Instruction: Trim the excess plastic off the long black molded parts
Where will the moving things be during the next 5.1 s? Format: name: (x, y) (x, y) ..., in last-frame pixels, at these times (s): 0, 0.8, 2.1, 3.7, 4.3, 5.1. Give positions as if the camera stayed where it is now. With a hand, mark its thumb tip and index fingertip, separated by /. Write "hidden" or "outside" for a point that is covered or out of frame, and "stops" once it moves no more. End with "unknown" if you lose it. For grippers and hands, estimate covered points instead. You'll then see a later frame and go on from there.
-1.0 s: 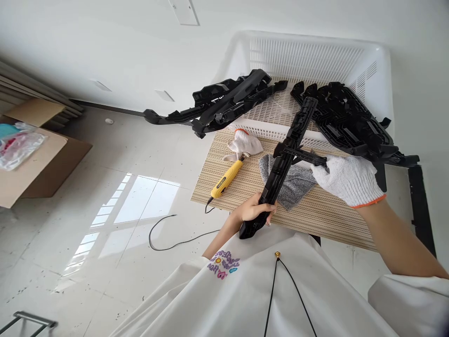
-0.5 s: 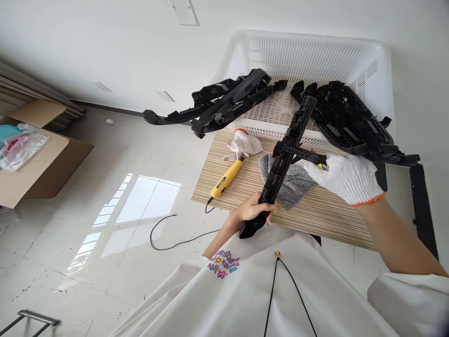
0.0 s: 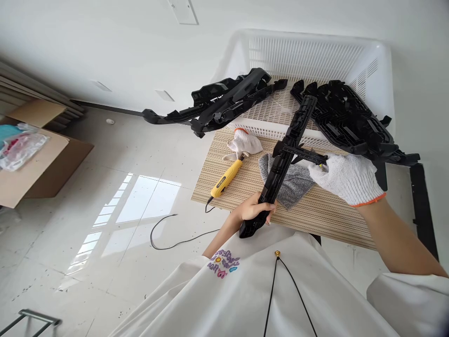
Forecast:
long black molded plastic part: (282, 164) (281, 166) (277, 169) (284, 151) (282, 153) (280, 159)
black caliper: (305, 154) (305, 156) (295, 170) (305, 149) (304, 153) (302, 156)
left hand: (276, 208)/(269, 216) (275, 208)/(269, 214) (273, 202)/(274, 203) (276, 188)/(274, 200) (276, 190)/(277, 198) (275, 196)/(277, 203)
right hand: (313, 163)/(329, 171) (314, 163)/(326, 171) (307, 168)/(312, 174) (319, 159)/(322, 164) (315, 164)/(326, 168) (305, 167)/(324, 171)

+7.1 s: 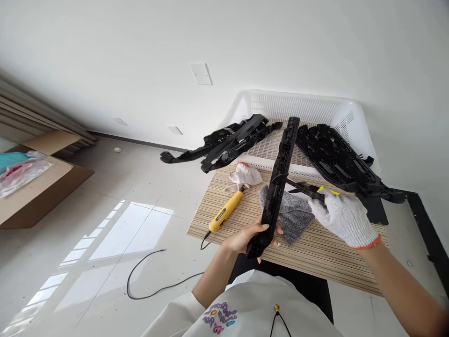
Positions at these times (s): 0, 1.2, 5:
long black molded plastic part: (278, 184) (280, 172) (280, 185)
black caliper: (307, 190) (299, 183) (305, 186)
left hand: (269, 224)/(279, 220) (264, 233)/(266, 208) (268, 242)/(265, 214)
right hand: (313, 198)/(321, 200) (300, 192)/(321, 200) (307, 193)/(328, 198)

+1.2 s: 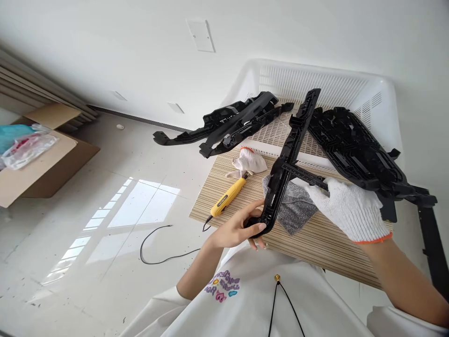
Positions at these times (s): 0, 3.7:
long black molded plastic part: (286, 163) (286, 176)
left hand: (265, 225)/(269, 199) (269, 234)/(268, 205)

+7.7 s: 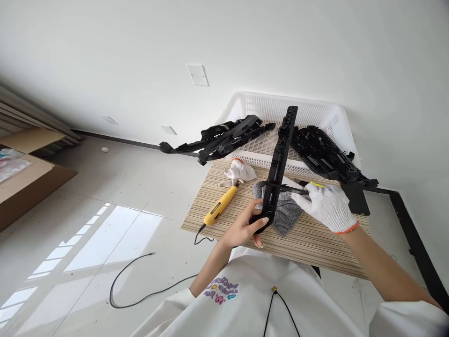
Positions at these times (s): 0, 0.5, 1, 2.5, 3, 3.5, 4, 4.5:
black caliper: hidden (293, 184) hidden (287, 192) stops

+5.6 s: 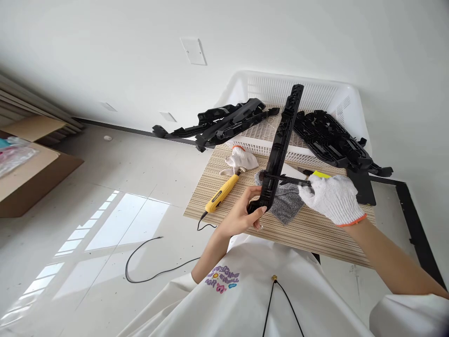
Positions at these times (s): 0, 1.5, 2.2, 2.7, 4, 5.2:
long black molded plastic part: (279, 150) (274, 138) (277, 138) (275, 141) (272, 135) (268, 144)
black caliper: (291, 181) (288, 184) (289, 185) (310, 183) (295, 197) (295, 197)
yellow utility knife: (322, 175) (322, 175) (322, 175) (322, 175) (320, 210) (311, 204)
left hand: (268, 206)/(264, 192) (270, 195)/(263, 183) (270, 197)/(263, 184) (267, 198)/(262, 185) (268, 192)/(268, 178) (274, 193)/(270, 194)
right hand: (303, 184)/(315, 189) (294, 189)/(310, 190) (301, 188)/(310, 191) (319, 190)/(325, 195) (318, 215)/(308, 202) (300, 208)/(299, 203)

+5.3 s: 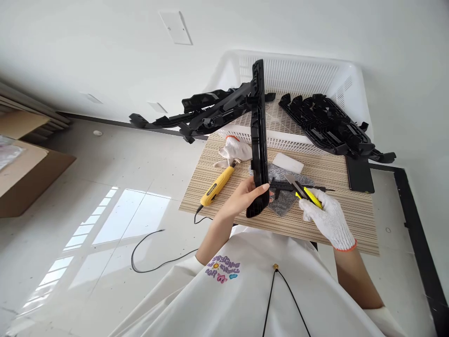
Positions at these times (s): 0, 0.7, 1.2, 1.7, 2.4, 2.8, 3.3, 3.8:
long black molded plastic part: (259, 139) (256, 155) (260, 152) (260, 152) (268, 153) (271, 156) (266, 161) (269, 181)
yellow utility knife: (309, 196) (303, 202) (293, 203) (290, 201) (297, 208) (303, 201) (306, 193) (308, 196)
left hand: (269, 182)/(266, 185) (272, 190)/(264, 173) (269, 172)/(263, 170) (265, 172)/(264, 173) (272, 164)/(270, 175) (281, 172)/(272, 166) (275, 159)/(271, 174) (281, 163)/(277, 164)
right hand: (299, 199)/(297, 195) (297, 207)/(293, 197) (290, 207)/(284, 198) (284, 209)/(278, 201) (292, 213)/(286, 205) (297, 205)/(290, 194) (300, 198)/(294, 189) (304, 199)/(297, 191)

